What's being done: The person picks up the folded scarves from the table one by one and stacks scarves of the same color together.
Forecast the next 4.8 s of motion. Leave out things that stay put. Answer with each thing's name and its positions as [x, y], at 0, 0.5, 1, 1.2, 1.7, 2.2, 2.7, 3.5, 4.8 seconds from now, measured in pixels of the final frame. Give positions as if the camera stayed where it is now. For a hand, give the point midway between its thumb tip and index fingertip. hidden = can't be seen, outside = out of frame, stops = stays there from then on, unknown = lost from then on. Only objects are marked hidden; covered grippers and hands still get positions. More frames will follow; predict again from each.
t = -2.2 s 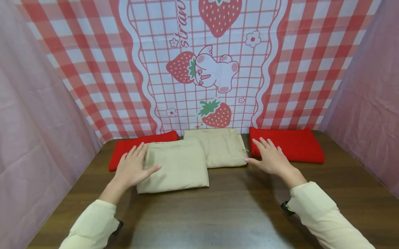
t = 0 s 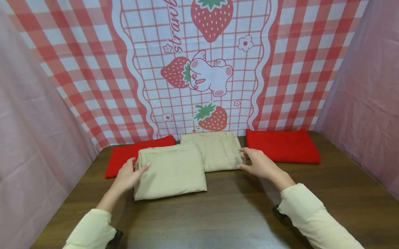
right hand: [242, 158] [238, 158] [233, 159] [231, 159] [227, 161] [221, 161] [216, 162] [210, 163] [202, 163]

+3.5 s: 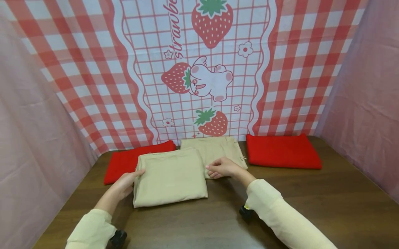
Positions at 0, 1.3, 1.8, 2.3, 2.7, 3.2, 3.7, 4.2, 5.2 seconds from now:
folded beige scarf: [171, 177] [171, 176] [171, 176] [171, 176] [171, 176] [172, 177] [173, 179] [179, 181] [194, 184]
left hand: [148, 170] [153, 170] [156, 169] [157, 169] [153, 169] [151, 171] [152, 172] [155, 173] [169, 173]
right hand: [210, 168] [203, 168] [201, 168] [197, 167] [198, 167] [198, 166] [202, 167] [208, 170] [224, 175]

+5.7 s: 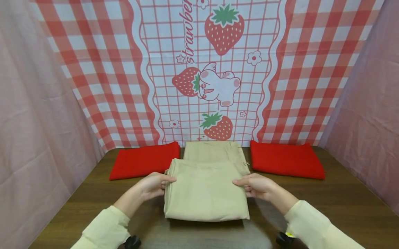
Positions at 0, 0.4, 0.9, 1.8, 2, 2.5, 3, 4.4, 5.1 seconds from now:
folded beige scarf: [206, 189] [211, 192] [218, 196] [218, 200] [218, 202] [218, 204] [217, 206] stops
left hand: [181, 177] [186, 180] [191, 184] [192, 188] [192, 189] [191, 192] [191, 196] [188, 197] [185, 185]
right hand: [237, 183] [241, 186] [249, 190] [253, 195] [251, 197] [251, 198] [250, 203] [254, 199] [256, 186]

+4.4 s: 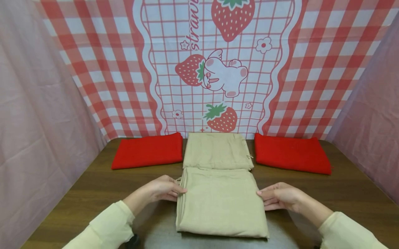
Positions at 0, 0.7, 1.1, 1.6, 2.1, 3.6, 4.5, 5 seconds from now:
left hand: [190, 191] [187, 178] [182, 170] [183, 162] [185, 159] [191, 148] [194, 145] [193, 146]
right hand: [257, 195] [260, 181] [260, 174] [257, 167] [255, 161] [253, 150] [251, 146] [249, 148]

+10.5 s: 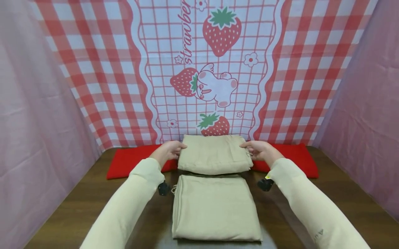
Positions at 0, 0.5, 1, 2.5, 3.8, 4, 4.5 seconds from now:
folded beige scarf with fringe: [214, 154] [215, 156] [215, 158] [214, 161] [215, 168] stops
left hand: [191, 147] [191, 147] [189, 149] [187, 152] [185, 159] stops
right hand: [243, 146] [244, 148] [244, 148] [245, 152] [247, 158] [247, 159] [248, 162]

